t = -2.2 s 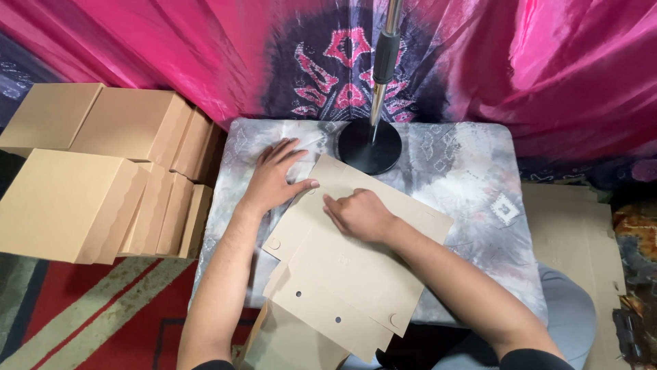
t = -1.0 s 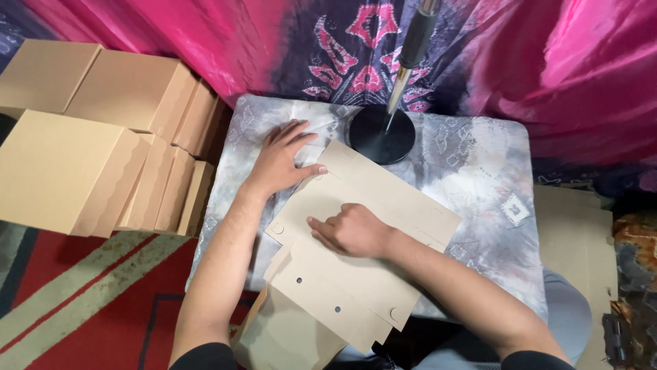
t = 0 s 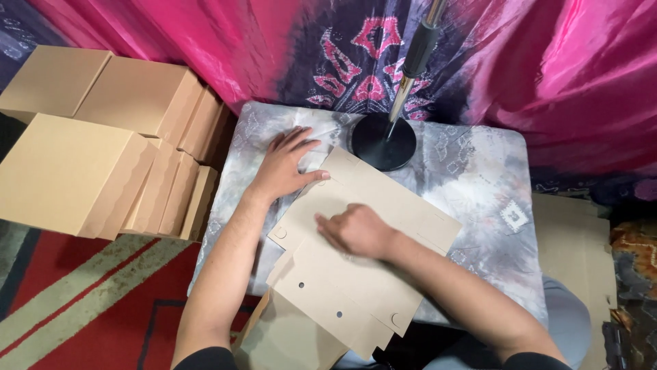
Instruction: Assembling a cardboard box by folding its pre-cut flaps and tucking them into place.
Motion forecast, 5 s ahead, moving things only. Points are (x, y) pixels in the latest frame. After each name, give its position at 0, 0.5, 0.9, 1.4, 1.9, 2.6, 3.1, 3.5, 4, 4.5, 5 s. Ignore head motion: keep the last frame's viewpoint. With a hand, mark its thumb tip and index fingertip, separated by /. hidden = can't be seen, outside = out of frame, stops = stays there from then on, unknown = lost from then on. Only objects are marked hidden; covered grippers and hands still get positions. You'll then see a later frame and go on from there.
flat die-cut cardboard box blank: (349, 260) (349, 260) (349, 260) (349, 260) (349, 260) (349, 260) (349, 260) (349, 260) (344, 258) (328, 275) (310, 286)
left hand: (329, 175)/(319, 142) (329, 175)/(319, 142) (329, 176)/(319, 142) (330, 176)/(319, 142) (330, 175)/(320, 143) (330, 174)/(320, 142) (331, 175)/(321, 144) (328, 176)/(321, 164) (313, 200)/(294, 197) (303, 201)/(303, 188) (301, 202)/(299, 191)
right hand: (322, 229)/(317, 219) (336, 204)/(333, 195) (337, 201)/(331, 191) (321, 232)/(315, 220) (325, 224)/(319, 214) (340, 192)/(346, 194) (342, 193)/(351, 200) (343, 196)/(351, 202) (340, 191)/(346, 194) (340, 216)/(338, 210) (334, 239)/(327, 226)

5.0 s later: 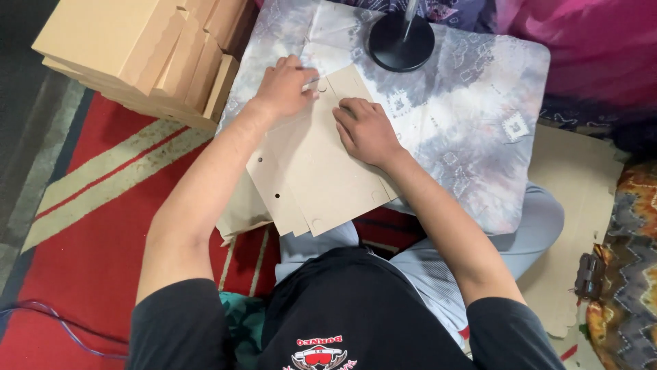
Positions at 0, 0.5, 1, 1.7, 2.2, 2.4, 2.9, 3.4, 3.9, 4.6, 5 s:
left hand: (315, 92)/(314, 83) (347, 72)/(336, 42) stops
right hand: (340, 125)/(335, 113) (335, 129)/(329, 104) (354, 156)/(347, 136) (376, 190)/(370, 176) (336, 133)/(335, 111) (336, 137)/(333, 114) (375, 201)/(373, 179) (364, 181)/(365, 159) (333, 122)/(339, 99) (366, 190)/(370, 162) (374, 200)/(379, 174)

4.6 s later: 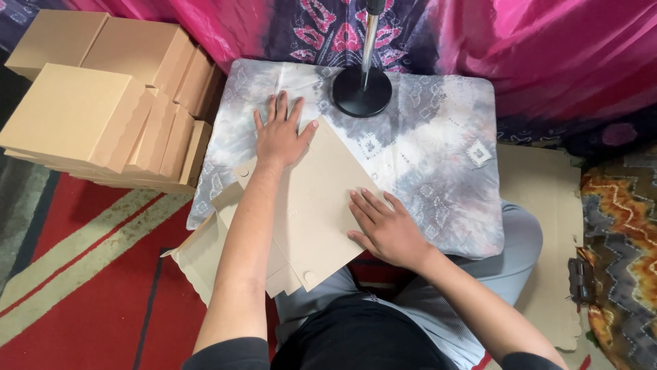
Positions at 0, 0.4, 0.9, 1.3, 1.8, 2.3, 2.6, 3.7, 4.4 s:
right hand: (349, 233)/(349, 204) (359, 242)/(359, 216) (329, 202)/(331, 180) (307, 173)/(311, 151) (318, 182)/(318, 162) (351, 222)/(349, 203) (360, 235)/(361, 220) (311, 167)/(308, 148) (358, 224)/(357, 214)

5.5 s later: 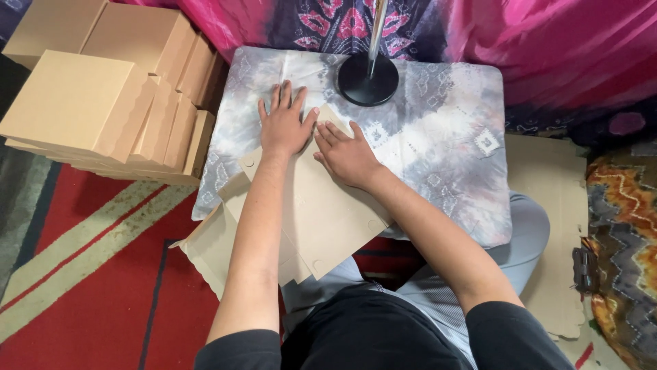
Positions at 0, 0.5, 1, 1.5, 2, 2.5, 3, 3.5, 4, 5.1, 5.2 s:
flat die-cut cardboard box blank: (302, 200) (301, 201) (303, 202) (302, 202) (301, 201) (302, 202) (313, 205) (341, 190) (307, 186) (320, 196) (322, 194)
left hand: (317, 109)/(305, 90) (318, 108)/(305, 91) (318, 108)/(305, 90) (316, 108)/(304, 90) (316, 108)/(304, 91) (317, 114)/(312, 105) (324, 132)/(315, 128) (290, 91)/(288, 67) (241, 81)/(234, 56) (266, 153)/(258, 130) (288, 149)/(281, 128)
right hand: (316, 153)/(317, 136) (321, 154)/(316, 133) (338, 164)/(330, 143) (367, 198)/(362, 174) (381, 229)/(378, 206) (379, 234)/(369, 218) (372, 228)/(366, 226) (438, 182)/(434, 181) (350, 231)/(349, 222) (359, 161)/(351, 144) (353, 161)/(351, 144)

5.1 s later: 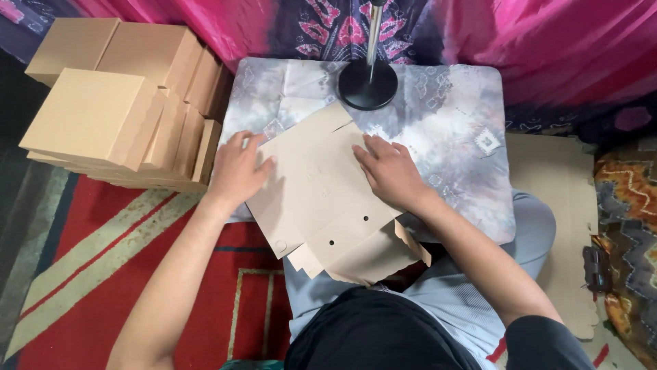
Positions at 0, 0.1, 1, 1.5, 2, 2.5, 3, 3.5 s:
left hand: (272, 160)/(264, 138) (293, 156)/(286, 135) (293, 127)/(284, 133) (273, 109)/(269, 114) (276, 129)/(268, 120) (284, 128)/(281, 112) stops
right hand: (362, 165)/(354, 149) (357, 166)/(355, 149) (398, 236)/(402, 168) (419, 216)/(405, 164) (389, 191)/(376, 160) (368, 206)/(351, 180) (383, 220)/(363, 190) (327, 184)/(312, 158)

